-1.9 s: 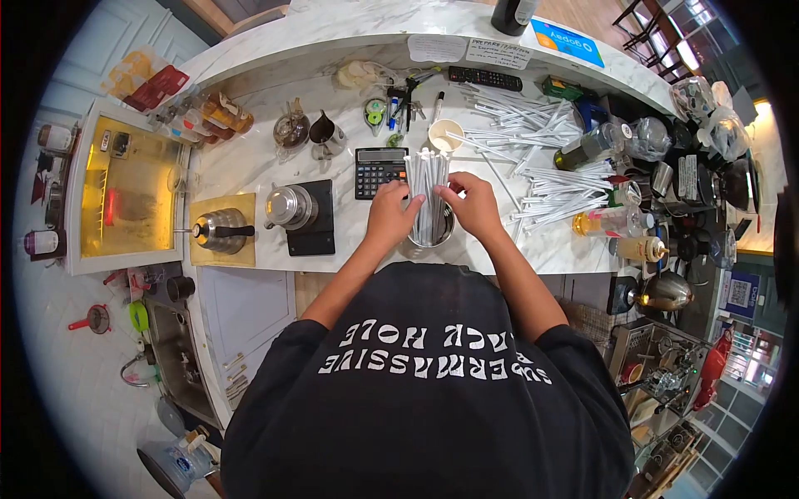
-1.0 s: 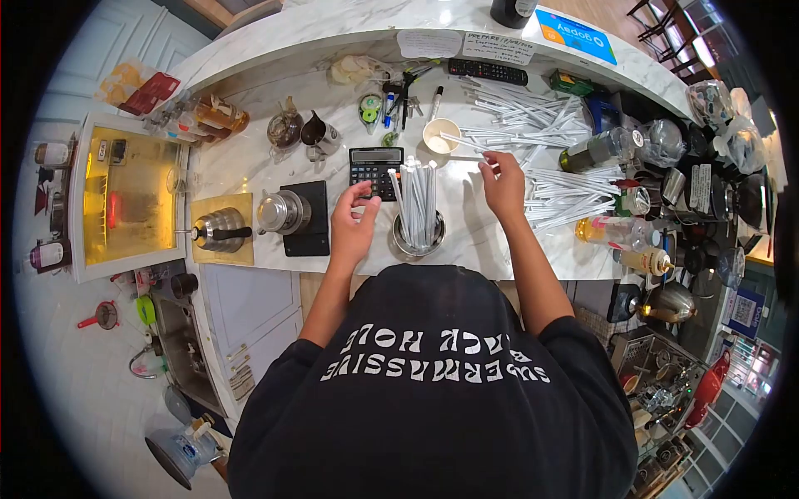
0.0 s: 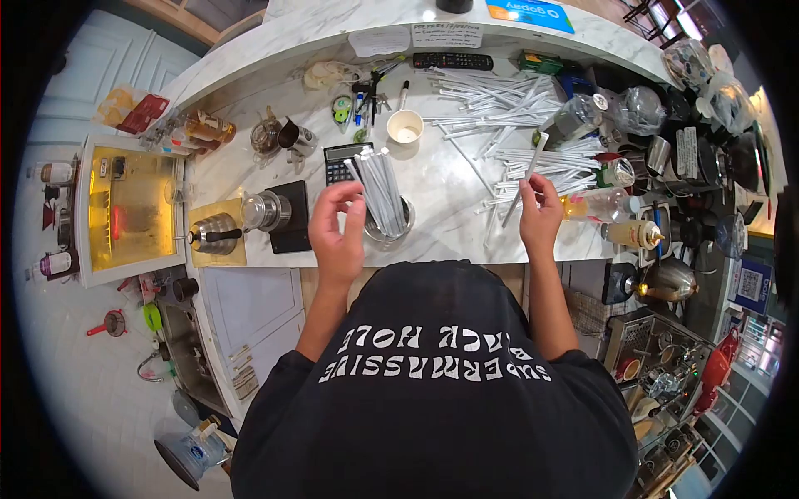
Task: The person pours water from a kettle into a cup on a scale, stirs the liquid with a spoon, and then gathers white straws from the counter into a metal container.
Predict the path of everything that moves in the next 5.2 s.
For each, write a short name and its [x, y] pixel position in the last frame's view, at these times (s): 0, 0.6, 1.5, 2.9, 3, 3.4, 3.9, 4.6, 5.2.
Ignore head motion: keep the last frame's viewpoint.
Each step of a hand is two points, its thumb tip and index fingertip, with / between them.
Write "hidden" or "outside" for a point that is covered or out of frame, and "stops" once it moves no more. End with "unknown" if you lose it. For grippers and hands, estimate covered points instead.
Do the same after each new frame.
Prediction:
white wrapped straw: [524, 180] [545, 188] [522, 175] [522, 198] [519, 197] [517, 199] [434, 194] hidden hidden
white wrapped straw: [472, 166] [472, 166] [450, 164] [458, 120] [451, 115] [457, 112] [299, 184] hidden hidden
left hand: [358, 200]/[357, 185] [489, 175]/[478, 180] [461, 173]/[446, 175] [466, 176]/[455, 180] [462, 177]/[451, 179] [448, 178]/[438, 173] [345, 216]/[338, 211] [351, 201]/[340, 188] [329, 158]/[323, 149]
right hand: [522, 179]/[525, 171] [540, 189]/[542, 181] [518, 179]/[518, 171] [517, 195]/[517, 186] [515, 194]/[515, 186] [514, 195]/[515, 187] [435, 192]/[439, 180] [445, 186]/[447, 177] [451, 188]/[451, 185]

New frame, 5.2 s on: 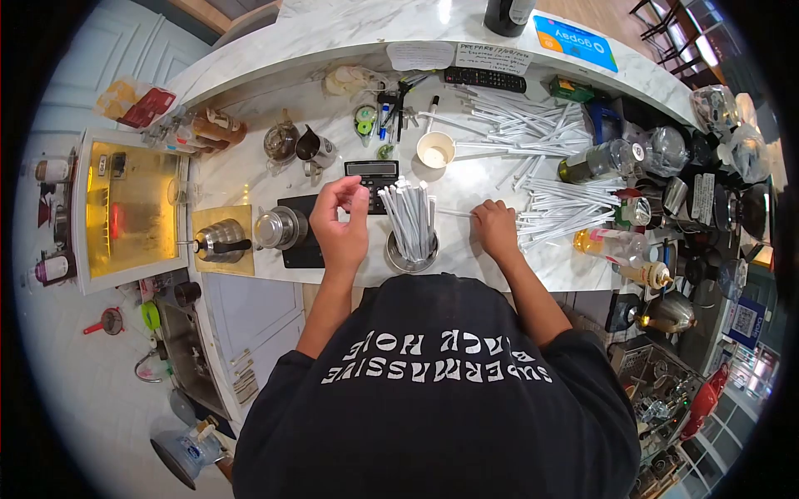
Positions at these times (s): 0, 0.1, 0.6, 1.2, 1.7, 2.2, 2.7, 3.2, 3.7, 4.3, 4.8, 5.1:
white wrapped straw: [468, 215] [472, 207] [513, 177] [523, 186] [516, 182] [516, 185] [450, 199] hidden hidden hidden hidden hidden
white wrapped straw: [484, 145] [484, 145] [484, 145] [488, 133] [456, 120] [319, 248] [372, 251] hidden hidden hidden hidden hidden
left hand: [363, 188]/[357, 177] [361, 180]/[356, 171] [426, 124]/[422, 122] [461, 124]/[457, 119] [424, 120]/[422, 116] [253, 286]/[254, 272] [335, 260]/[329, 255] [394, 210]/[384, 198] [405, 227]/[397, 209] [407, 225]/[411, 208] [397, 219]/[395, 194] [405, 228]/[399, 209]
right hand: [476, 216]/[476, 212] [480, 211]/[481, 207] [516, 169]/[518, 162] [529, 178]/[531, 172] [521, 190]/[523, 183] [504, 212]/[514, 203] [434, 227]/[442, 217] [446, 224]/[454, 210] [425, 218]/[428, 201] stops

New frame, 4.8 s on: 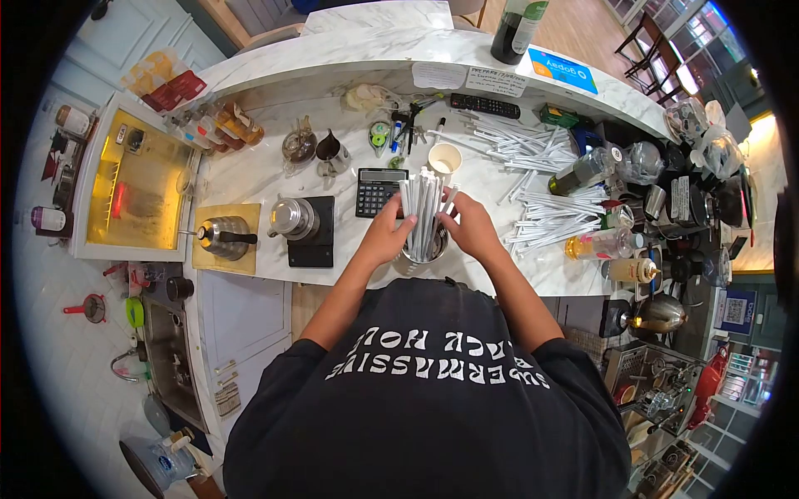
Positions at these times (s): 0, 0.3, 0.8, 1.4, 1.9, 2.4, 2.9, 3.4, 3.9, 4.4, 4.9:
white wrapped straw: [508, 257] [508, 257] [508, 257] [508, 257] [508, 257] [508, 257] [507, 267] [552, 249] [572, 237] [573, 226] [567, 218]
white wrapped straw: hidden hidden hidden hidden hidden hidden hidden [526, 240] [513, 238] [533, 242] [507, 258]
left hand: [411, 212]/[409, 191] [417, 221]/[412, 204] [417, 214]/[413, 208] [412, 208]/[411, 215] [407, 213]/[406, 197] [415, 234]/[417, 216] [519, 248]/[522, 239] [506, 251]/[500, 240] [503, 242]/[499, 239] [498, 240]/[491, 241] [463, 259]/[455, 260]
right hand: [439, 212]/[442, 189] [439, 212]/[440, 193] [431, 206]/[436, 185] [429, 199]/[433, 183] [449, 211]/[455, 185] [534, 248]/[538, 239] [518, 264]/[511, 257] [562, 241]/[562, 231] [581, 233]/[582, 224] [583, 227]/[585, 220] [583, 218]/[585, 215]

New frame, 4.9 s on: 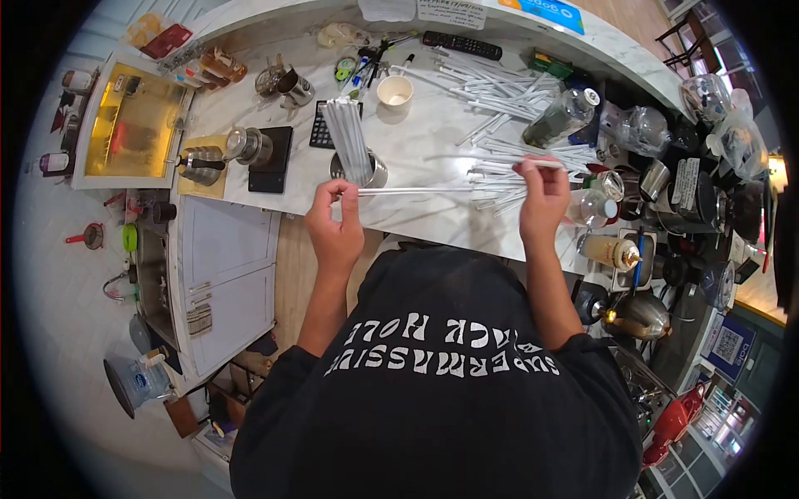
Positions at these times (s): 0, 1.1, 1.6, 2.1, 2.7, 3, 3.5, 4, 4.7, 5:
white wrapped straw: [512, 160] [349, 136] hidden hidden hidden hidden hidden hidden hidden hidden
white wrapped straw: [412, 191] [274, 150] [245, 143] [318, 133] hidden hidden hidden hidden hidden hidden
left hand: [352, 184]/[349, 185] [227, 143]/[232, 143] [213, 140]/[213, 142] [319, 118]/[318, 110] [342, 147]/[340, 133] [342, 149]/[337, 130] [325, 175]/[318, 159] [439, 198]/[441, 189] [502, 204]/[498, 196] [487, 193]/[483, 188]
right hand: [528, 160]/[532, 158] [372, 182]/[373, 170] [365, 166]/[375, 145] [376, 157]/[387, 144] [356, 134]/[368, 123] [356, 145]/[369, 130] [466, 185]/[476, 181] [509, 213]/[513, 216] [512, 203]/[509, 202] [510, 198]/[506, 198]

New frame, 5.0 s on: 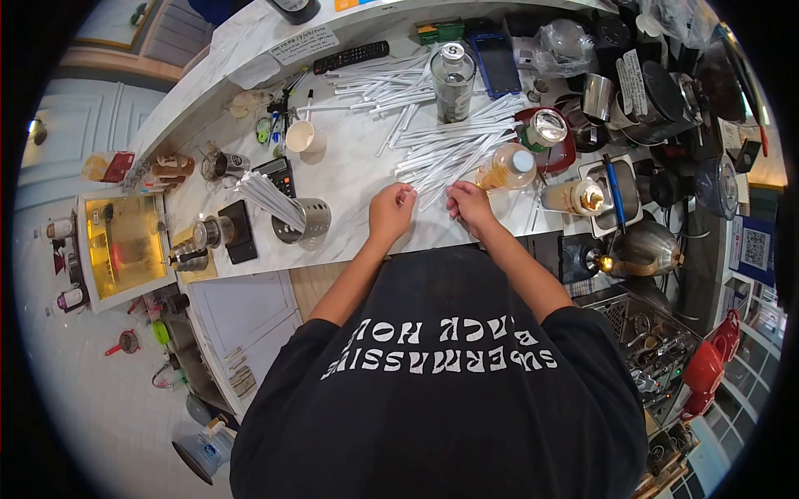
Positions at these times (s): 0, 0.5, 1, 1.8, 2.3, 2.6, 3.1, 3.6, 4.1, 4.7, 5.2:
white wrapped straw: [456, 182] [441, 185] [422, 168] [313, 172] [282, 201] [273, 202] hidden hidden hidden hidden hidden
white wrapped straw: [442, 175] [418, 183] [383, 195] [258, 259] [226, 260] [206, 244] [228, 227] hidden hidden hidden hidden
left hand: [415, 192]/[411, 189] [387, 204]/[384, 203] [350, 208]/[349, 207] [223, 255]/[225, 252] [199, 253]/[200, 251] [184, 239]/[185, 235] [218, 213]/[217, 208] [251, 204]/[243, 201] [270, 210]/[261, 211] [250, 219]/[240, 210] [332, 207]/[329, 194]
right hand: [445, 185]/[446, 185] [438, 184]/[445, 190] [407, 189]/[415, 194] [298, 215]/[310, 215] [286, 225]/[289, 219] [274, 213]/[279, 206] [273, 197]/[280, 193] [282, 198]/[293, 184] [278, 201]/[286, 191] [324, 199]/[330, 183] [428, 202]/[425, 187]

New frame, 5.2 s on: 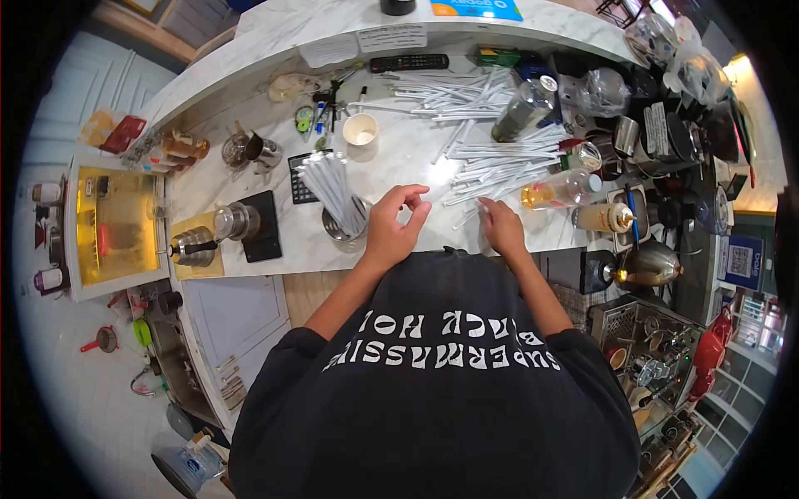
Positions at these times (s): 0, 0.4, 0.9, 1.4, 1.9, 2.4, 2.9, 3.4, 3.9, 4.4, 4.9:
white wrapped straw: [479, 211] [484, 209] [487, 216] [478, 203] [464, 176] [407, 169] [360, 191] hidden hidden hidden hidden
white wrapped straw: [482, 193] [482, 193] [482, 197] [462, 189] [402, 191] [266, 255] [252, 241] hidden hidden hidden hidden
white wrapped straw: hidden hidden hidden hidden hidden hidden [453, 216] [453, 216] [476, 215] [499, 202] [539, 185]
left hand: [425, 203]/[423, 190] [451, 197]/[447, 186] [449, 206]/[446, 201] [433, 194]/[430, 189] [366, 201]/[360, 197] [220, 260]/[220, 263] [240, 229]/[228, 233] [317, 195]/[308, 188] [340, 232]/[306, 208] [442, 210]/[437, 196] [474, 205]/[473, 191]
right hand: [485, 212]/[482, 198] [488, 208]/[487, 200] [490, 215]/[491, 205] [479, 205]/[479, 196] [464, 179]/[464, 167] [397, 172]/[405, 163] [370, 209]/[377, 193] [402, 229]/[407, 217] [481, 217]/[479, 206] [498, 205]/[497, 197] [529, 183]/[530, 173]

